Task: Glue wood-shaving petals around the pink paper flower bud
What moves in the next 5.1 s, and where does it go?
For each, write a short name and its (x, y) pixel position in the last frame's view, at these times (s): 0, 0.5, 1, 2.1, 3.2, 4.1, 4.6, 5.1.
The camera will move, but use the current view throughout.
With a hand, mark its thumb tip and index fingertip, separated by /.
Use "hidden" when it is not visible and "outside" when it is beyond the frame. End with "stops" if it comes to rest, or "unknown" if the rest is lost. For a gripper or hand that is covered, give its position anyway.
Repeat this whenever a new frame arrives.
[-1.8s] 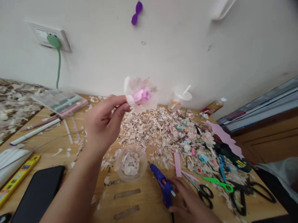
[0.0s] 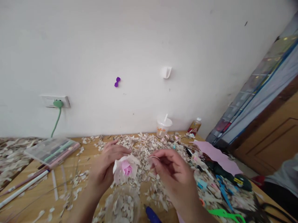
pink paper flower with pale petals: (126, 168) (135, 176) (136, 173) (137, 176) (137, 177) (137, 178) (136, 180) (136, 181)
pale wood-shaving petal: (153, 159) (151, 174) (150, 170) (149, 170) (150, 170) (148, 170) (147, 171) (148, 172)
left hand: (123, 161)/(128, 159) (128, 166)/(135, 163) (127, 163)/(136, 162) (131, 170)/(138, 163) (130, 168)/(137, 164) (130, 168)/(138, 164) (131, 168)/(138, 164) (129, 166)/(138, 164)
right hand: (152, 161)/(151, 159) (158, 170)/(149, 174) (157, 169)/(149, 171) (154, 172)/(148, 171) (151, 170)/(144, 170) (154, 170)/(150, 171) (152, 170)/(153, 173) (152, 171)/(150, 173)

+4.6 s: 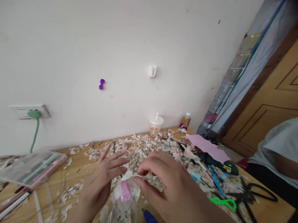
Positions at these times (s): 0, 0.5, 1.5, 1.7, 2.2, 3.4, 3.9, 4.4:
pink paper flower with pale petals: (125, 190) (126, 191) (134, 167) (134, 165) (131, 170) (133, 162) (132, 159) (132, 158)
pale wood-shaving petal: (136, 179) (137, 180) (144, 162) (143, 167) (136, 180) hidden hidden hidden
left hand: (120, 177)/(128, 172) (118, 175)/(128, 172) (114, 171)/(129, 164) (121, 171)/(130, 166) (120, 172)/(131, 168) (127, 167)/(130, 174) (127, 165)/(128, 175) (126, 165)/(125, 176)
right hand: (141, 177)/(142, 180) (141, 178)/(139, 181) (157, 169)/(150, 158) (159, 166)/(147, 157) (149, 180)/(144, 181) (141, 179)/(137, 177) (140, 173)/(135, 170) (141, 176)/(137, 171)

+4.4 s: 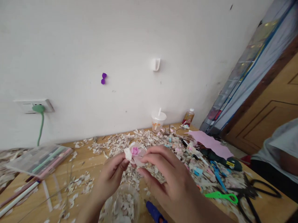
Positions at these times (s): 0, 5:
blue hot glue gun: (156, 213) (154, 184)
left hand: (128, 159)/(128, 169) (121, 161)/(123, 166)
right hand: (144, 169)/(140, 165) (157, 194)/(153, 184)

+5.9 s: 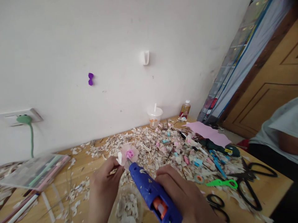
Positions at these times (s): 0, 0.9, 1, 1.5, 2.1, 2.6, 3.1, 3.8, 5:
pink paper flower with pale petals: (129, 154) (130, 155) (130, 155) (125, 153) (104, 144) (106, 146) (114, 147) (115, 157) (133, 194)
blue hot glue gun: (152, 193) (156, 194) (156, 194) (161, 198) (173, 219) (172, 202) stops
left hand: (122, 164)/(123, 171) (123, 163)/(123, 171) (123, 163)/(123, 171) (118, 160)/(117, 165) (109, 154)/(104, 159) (111, 156)/(106, 162) (117, 159)/(112, 165) (112, 162)/(110, 170) (130, 178)/(130, 179)
right hand: (162, 193)/(154, 195) (165, 195)/(159, 198) (165, 196)/(158, 198) (165, 203)/(158, 196) outside/(169, 222) outside outside/(131, 217) (140, 190)/(133, 192) unknown

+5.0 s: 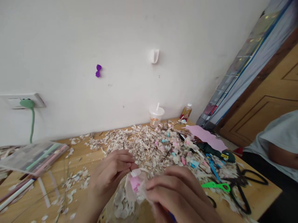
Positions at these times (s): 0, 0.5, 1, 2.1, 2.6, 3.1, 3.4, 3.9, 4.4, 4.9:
pink paper flower with pale petals: (136, 183) (138, 180) (142, 184) (142, 186) (142, 187) (142, 177) (140, 180) (141, 180) stops
pale wood-shaving petal: hidden (150, 182) (148, 179) (145, 179) (147, 180) (148, 173) (146, 172) stops
left hand: (133, 169)/(134, 169) (132, 166)/(136, 166) (135, 169)/(139, 168) (136, 171)/(140, 169) (135, 172)/(139, 170) (133, 165)/(136, 164) (130, 167)/(137, 164) (131, 170)/(138, 165) (134, 168)/(139, 163) (134, 169)/(140, 164)

